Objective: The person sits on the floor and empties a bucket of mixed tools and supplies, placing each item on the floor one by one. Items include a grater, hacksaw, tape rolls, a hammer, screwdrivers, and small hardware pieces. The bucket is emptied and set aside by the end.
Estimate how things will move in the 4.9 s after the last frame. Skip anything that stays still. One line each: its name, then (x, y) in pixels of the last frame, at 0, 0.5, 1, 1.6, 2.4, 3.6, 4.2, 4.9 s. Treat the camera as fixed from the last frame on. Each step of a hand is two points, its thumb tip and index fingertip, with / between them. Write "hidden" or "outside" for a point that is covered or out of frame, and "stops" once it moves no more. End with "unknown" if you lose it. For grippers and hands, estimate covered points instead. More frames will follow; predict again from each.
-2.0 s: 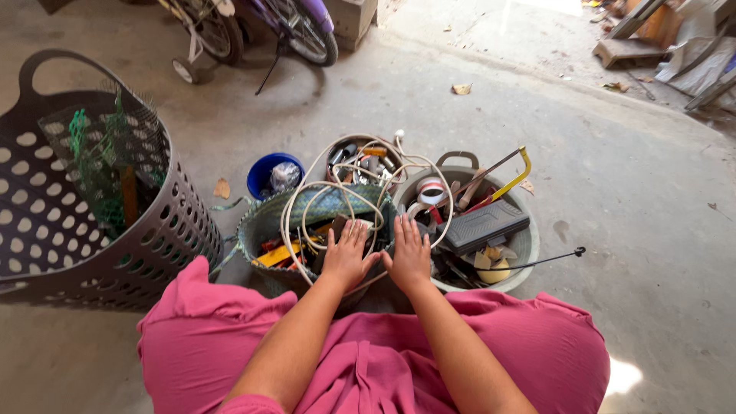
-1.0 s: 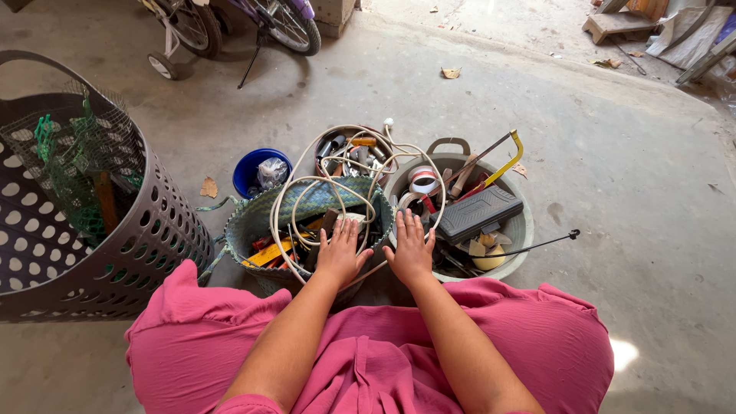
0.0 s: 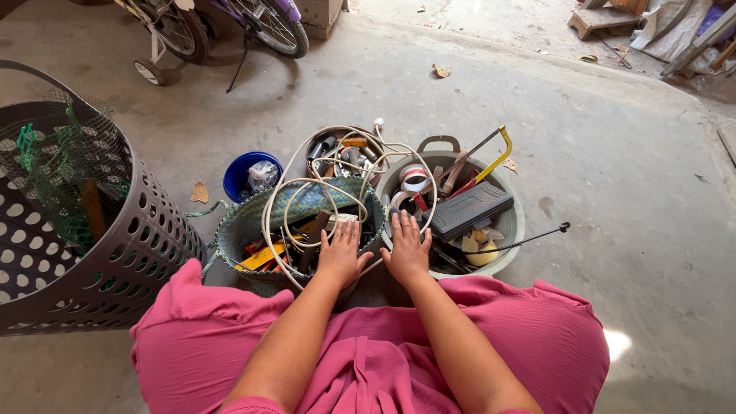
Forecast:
black plastic tool case: (470, 208) (470, 208) (470, 208) (470, 208) (459, 208) (452, 223) (429, 217) (429, 217)
left hand: (371, 253)/(355, 221) (367, 265)/(361, 224) (347, 259)/(360, 250) (388, 237)/(391, 203) (396, 255)/(387, 251) (366, 246)/(373, 212) (328, 212)/(320, 201) (229, 246)/(227, 245)

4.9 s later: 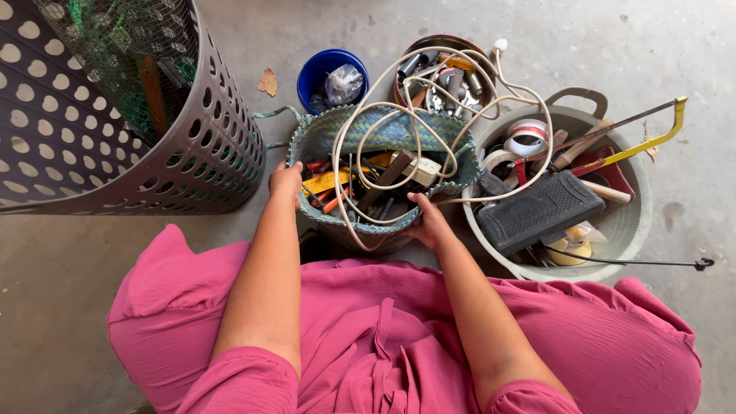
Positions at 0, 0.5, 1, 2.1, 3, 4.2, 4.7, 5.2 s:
black plastic tool case: (541, 212) (541, 212) (541, 212) (541, 212) (537, 213) (533, 221) (546, 208) (424, 228)
green-blue woven bag of tools: (377, 175) (366, 167) (365, 155) (398, 98) (410, 84) stops
left hand: (298, 164)/(295, 161) (287, 144)/(283, 137) (292, 127)/(284, 116) (326, 58)/(303, 56) (474, 177)/(486, 153) (451, 251)/(476, 232) (439, 233)/(442, 216) (386, 164)/(399, 175)
right hand: (413, 194)/(406, 194) (409, 187)/(401, 193) (411, 179)/(399, 180) (488, 110)/(470, 113) (523, 245)/(541, 234) (520, 229)/(524, 242) (544, 230)/(537, 231) (453, 235)/(451, 232)

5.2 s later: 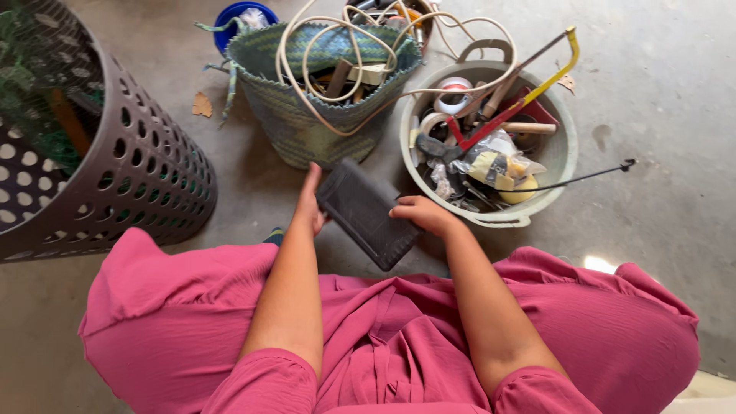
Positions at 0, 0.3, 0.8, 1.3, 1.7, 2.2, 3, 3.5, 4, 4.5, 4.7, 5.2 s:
black plastic tool case: (368, 214) (352, 222) (329, 185) (327, 179) (326, 165) (334, 185) (330, 177) stops
red and yellow hacksaw: (512, 101) (512, 101) (512, 101) (512, 101) (512, 101) (512, 101) (512, 101) (492, 115) (493, 120) (500, 85) (422, 84) (315, 211)
left hand: (312, 166)/(332, 173) (319, 200)/(318, 209) (295, 192)/(294, 197) (297, 180)/(290, 182) (297, 175)/(291, 175) (312, 200)/(294, 192) (416, 218)/(413, 203) (426, 238)/(419, 231) (402, 231)/(429, 217) (338, 203)/(332, 180) (319, 196)/(306, 186) (279, 191)/(284, 193)
right hand: (393, 212)/(394, 210) (375, 207)/(385, 191) (361, 196)/(378, 190) (362, 185)/(360, 185) (363, 159)/(366, 162) (384, 165)/(388, 164) (445, 209)/(442, 214) (440, 180)/(449, 185) (444, 170)/(446, 173) (465, 143)/(462, 137) (436, 140)/(426, 139) (357, 203)/(362, 211)

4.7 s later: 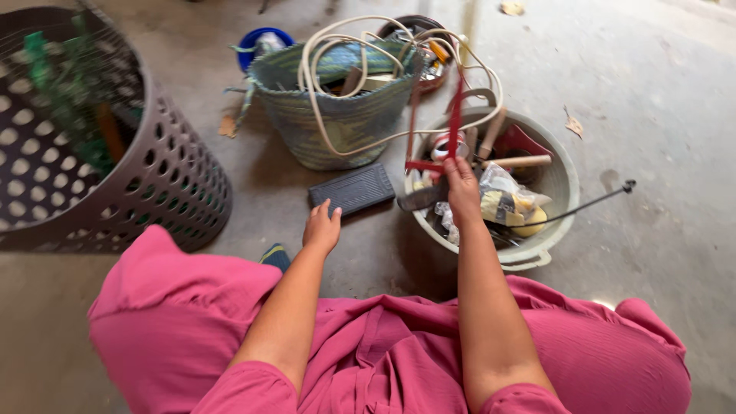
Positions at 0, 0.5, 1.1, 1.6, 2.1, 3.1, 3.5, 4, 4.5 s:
red and yellow hacksaw: (439, 109) (334, 219) (331, 201) (324, 199) (312, 201) (322, 206) stops
pair of wooden-handled metal tools: (485, 138) (485, 138) (485, 138) (485, 138) (485, 138) (485, 138) (485, 138) (470, 164) (463, 164)
left hand: (338, 208)/(327, 199) (301, 201)/(305, 205) (310, 204)/(319, 215) (321, 206)/(325, 211) (342, 205)/(344, 208) (401, 225)/(396, 197) (414, 236)/(414, 208) (417, 237)/(423, 208) (422, 239)/(427, 216)
right hand: (450, 161)/(441, 160) (373, 216)/(376, 225) (368, 219)/(372, 215) (372, 209)/(379, 194) (396, 194)/(397, 185) (429, 236)/(436, 235) (461, 237)/(477, 231) (452, 197)/(474, 182) (447, 186)/(463, 172)

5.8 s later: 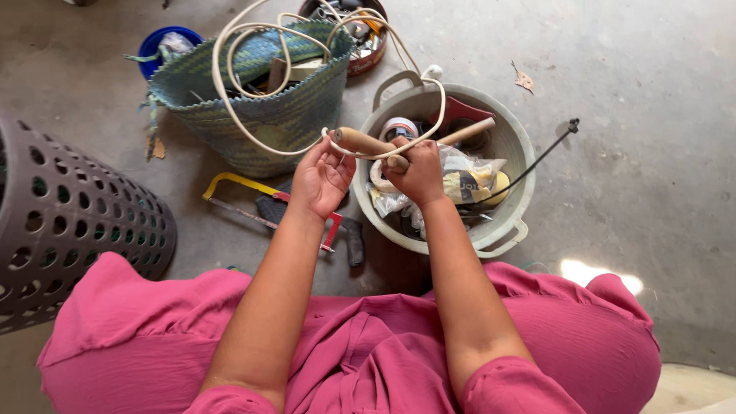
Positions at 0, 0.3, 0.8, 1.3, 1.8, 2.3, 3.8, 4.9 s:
pair of wooden-handled metal tools: (382, 152) (383, 167) (345, 126) (277, 202) (315, 208) (333, 203) stops
white extension cord: (299, 78) (294, 73) (276, 66) (228, 73) (225, 82) (243, 78) (253, 60) (253, 60)
beige masking tape roll: (384, 176) (384, 176) (384, 176) (384, 176) (384, 176) (384, 176) (384, 176) (347, 135)
left hand: (327, 136)/(336, 133) (274, 112)/(285, 110) (178, 48)/(182, 35) (88, 81)/(87, 61) (99, 89)/(101, 69) (115, 89)/(124, 78) (338, 161)/(334, 137) (324, 151)/(330, 155)
right hand: (383, 163)/(391, 150) (389, 178)/(391, 166) (355, 127)/(359, 113) (289, 222)/(304, 204) (328, 221)/(329, 199) (347, 104)/(341, 100) (412, 151)/(413, 142) (357, 168)/(355, 153)

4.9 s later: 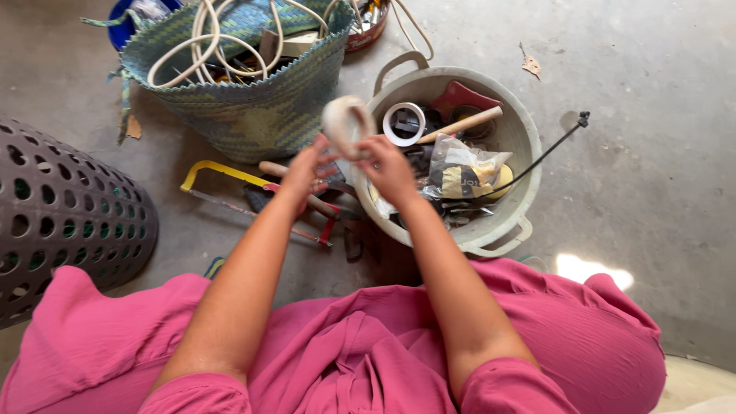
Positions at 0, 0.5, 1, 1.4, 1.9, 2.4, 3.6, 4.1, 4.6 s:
beige masking tape roll: (348, 128) (309, 173) (314, 181) (315, 185) (316, 178) (307, 198) stops
white spool of orange line: (404, 124) (404, 124) (404, 124) (413, 122) (386, 105) (288, 126) (180, 88) (322, 229) (221, 98)
left hand: (322, 144)/(328, 146) (310, 175)/(302, 167) (312, 184)/(290, 159) (306, 188)/(291, 167) (311, 168)/(301, 153) (302, 139)/(270, 79) (93, 106)/(176, 26) (330, 227)/(337, 140) (165, 86)/(239, 73)
right hand: (360, 164)/(358, 148) (392, 170)/(395, 159) (395, 171)/(397, 152) (401, 168)/(403, 147) (396, 118)/(401, 102) (336, 128)/(327, 106) (472, 102)/(472, 131) (464, 97)/(454, 126) (348, 206)/(344, 214)

